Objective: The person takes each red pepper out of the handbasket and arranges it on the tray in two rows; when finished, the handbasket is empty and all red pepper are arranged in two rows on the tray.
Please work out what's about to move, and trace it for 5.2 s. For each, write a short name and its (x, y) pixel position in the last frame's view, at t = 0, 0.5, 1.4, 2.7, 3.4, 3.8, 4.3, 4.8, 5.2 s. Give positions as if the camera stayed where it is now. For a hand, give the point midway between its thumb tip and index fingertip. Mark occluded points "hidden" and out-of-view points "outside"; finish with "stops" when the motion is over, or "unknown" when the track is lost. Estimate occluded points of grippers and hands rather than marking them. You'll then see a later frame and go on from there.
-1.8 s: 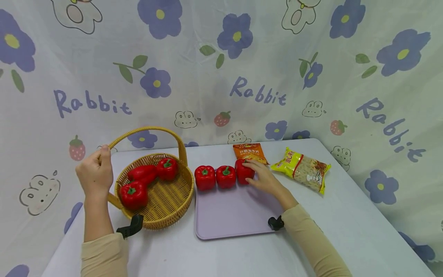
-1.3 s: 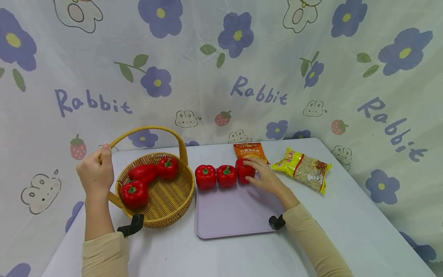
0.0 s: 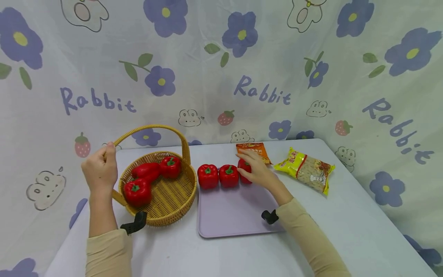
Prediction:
right hand: (233, 163) (218, 161) (180, 169) (136, 196) (130, 202) (130, 200) (126, 202) (128, 202) (132, 198)

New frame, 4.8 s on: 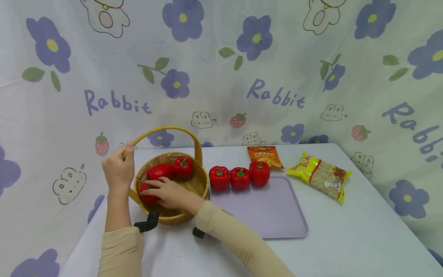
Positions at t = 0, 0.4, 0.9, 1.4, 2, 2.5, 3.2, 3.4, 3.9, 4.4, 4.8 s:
red bell pepper: (150, 192) (155, 190) (163, 183) (187, 177) (211, 176) (220, 179) (223, 189) (222, 190) (221, 192) stops
left hand: (121, 154) (125, 154) (123, 154) (122, 155) (123, 154) (122, 154) (122, 155) (124, 151) (131, 143) stops
right hand: (143, 200) (146, 196) (154, 191) (178, 186) (202, 182) (212, 184) (214, 194) (214, 195) stops

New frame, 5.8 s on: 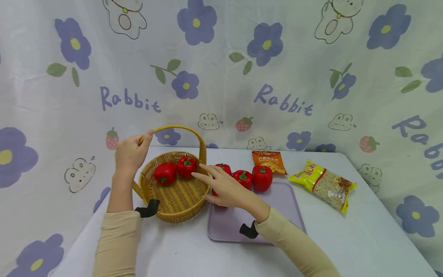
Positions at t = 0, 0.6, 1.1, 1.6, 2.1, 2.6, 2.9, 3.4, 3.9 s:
right hand: (192, 188) (165, 178) (156, 171) (156, 166) (151, 167) (151, 181) (153, 185) (156, 182) (156, 179)

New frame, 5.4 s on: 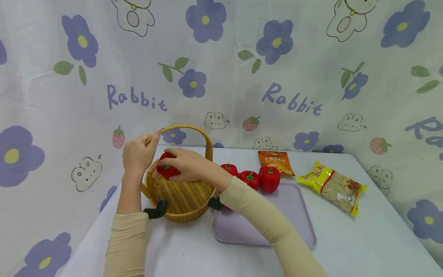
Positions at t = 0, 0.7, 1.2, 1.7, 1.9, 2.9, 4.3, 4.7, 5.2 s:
red bell pepper: (169, 165) (210, 161) (238, 160) (254, 177) (254, 183) (251, 196) (253, 199) stops
right hand: (159, 174) (198, 169) (227, 165) (245, 172) (245, 180) (243, 193) (245, 194) (239, 188) (219, 179)

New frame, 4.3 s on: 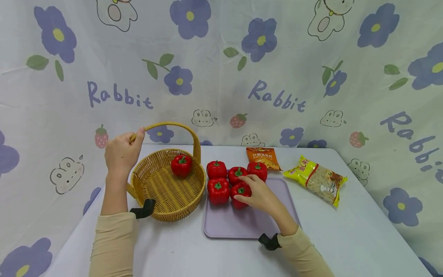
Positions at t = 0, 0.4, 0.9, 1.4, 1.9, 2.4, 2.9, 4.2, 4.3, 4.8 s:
right hand: (233, 189) (228, 184) (207, 175) (191, 170) (176, 172) (170, 168) (169, 167) (170, 170) stops

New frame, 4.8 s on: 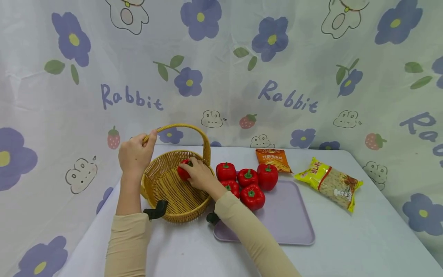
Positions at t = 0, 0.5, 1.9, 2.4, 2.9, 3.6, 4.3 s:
red bell pepper: (187, 170) (185, 169) (212, 166) (245, 165) (269, 173) (276, 188) (271, 194)
right hand: (177, 173) (176, 171) (205, 172) (237, 171) (262, 177) (269, 190) (263, 196)

